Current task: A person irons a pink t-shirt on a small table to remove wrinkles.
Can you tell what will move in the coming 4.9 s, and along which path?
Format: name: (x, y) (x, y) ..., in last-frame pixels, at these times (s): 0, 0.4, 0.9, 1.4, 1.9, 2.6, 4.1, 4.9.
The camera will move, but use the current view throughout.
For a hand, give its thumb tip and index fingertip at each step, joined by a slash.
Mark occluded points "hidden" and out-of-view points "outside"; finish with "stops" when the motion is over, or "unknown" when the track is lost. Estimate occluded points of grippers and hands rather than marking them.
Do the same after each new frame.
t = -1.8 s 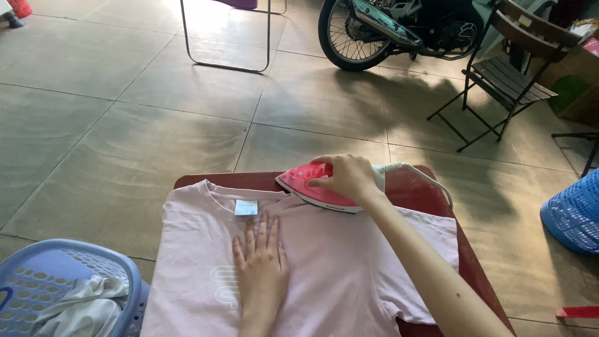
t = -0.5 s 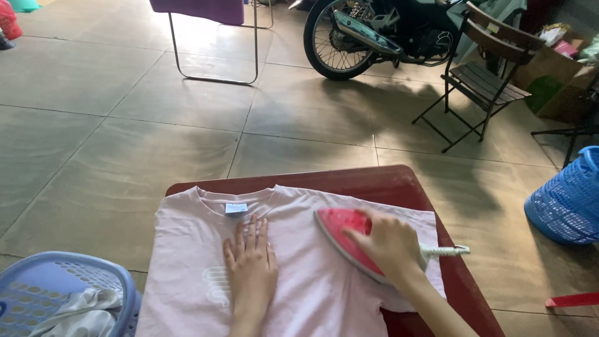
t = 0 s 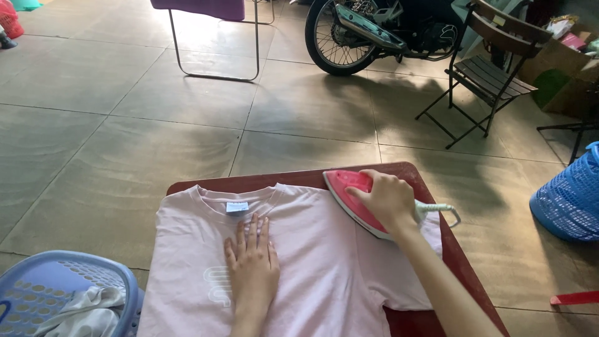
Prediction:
pink and white clothes iron: (369, 202) (371, 195) (374, 200) (385, 215) (409, 233) (414, 237) (395, 215) (352, 195)
right hand: (345, 190)/(363, 174) (347, 184)/(364, 168) (349, 189)/(364, 172) (359, 207)/(370, 186) (388, 232)/(392, 206) (391, 236)/(395, 211) (370, 204)/(385, 185) (328, 190)/(342, 171)

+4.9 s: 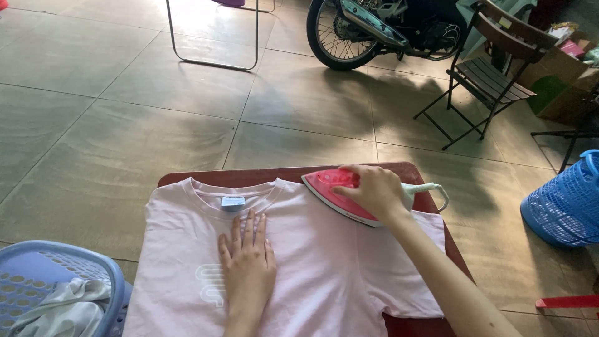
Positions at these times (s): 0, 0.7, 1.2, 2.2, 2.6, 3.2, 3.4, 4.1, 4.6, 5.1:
pink and white clothes iron: (354, 195) (327, 183) (338, 191) (329, 202) (329, 200) (329, 195) (328, 195) (308, 183) (301, 180) (299, 178)
right hand: (329, 189)/(344, 169) (304, 173)/(321, 155) (315, 187)/(328, 165) (308, 204)/(312, 181) (306, 196)/(316, 174) (305, 193)/(316, 171) (305, 194)/(316, 171) (285, 175)/(301, 155) (276, 173)/(291, 154) (275, 169)/(289, 151)

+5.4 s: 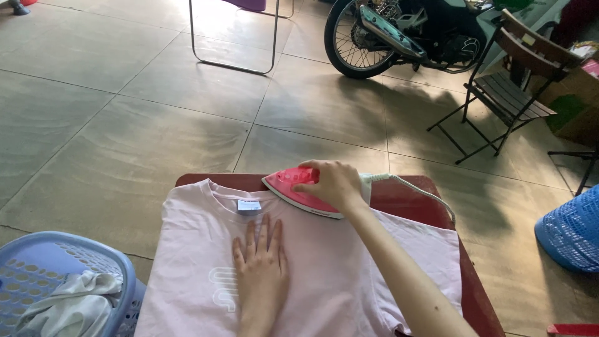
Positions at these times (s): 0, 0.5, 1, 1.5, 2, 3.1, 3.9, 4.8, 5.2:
pink and white clothes iron: (314, 191) (314, 194) (321, 190) (334, 225) (385, 284) (408, 233) (390, 233) (385, 214) (386, 206)
right hand: (291, 187)/(302, 166) (292, 191)/(302, 168) (294, 174)/(318, 165) (309, 221)/(319, 195) (369, 294)/(359, 263) (380, 211)/(404, 201) (366, 225)/(374, 202) (361, 201)/(381, 188) (362, 189)/(382, 177)

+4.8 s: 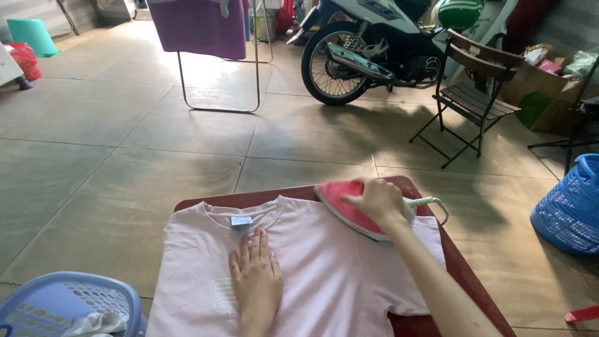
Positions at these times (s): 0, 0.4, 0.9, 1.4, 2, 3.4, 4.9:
pink and white clothes iron: (361, 208) (362, 202) (356, 205) (389, 215) (428, 271) (440, 212) (423, 248)
right hand: (338, 199)/(355, 186) (338, 189)/(355, 177) (335, 202)/(343, 184) (365, 206)/(378, 188) (397, 252)/(414, 238) (415, 194)/(432, 184) (394, 243)/(403, 222)

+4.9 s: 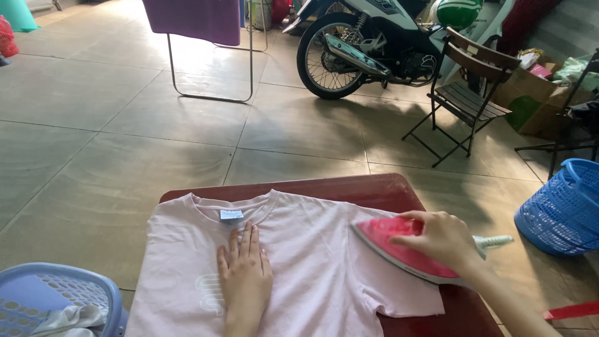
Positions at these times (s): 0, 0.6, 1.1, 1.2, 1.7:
pink and white clothes iron: (417, 247) (409, 261) (398, 240) (395, 234) (392, 230)
right hand: (389, 242)/(399, 219) (398, 271)/(390, 243) (371, 230)/(383, 209) (367, 221)/(381, 203) (366, 218)/(380, 200)

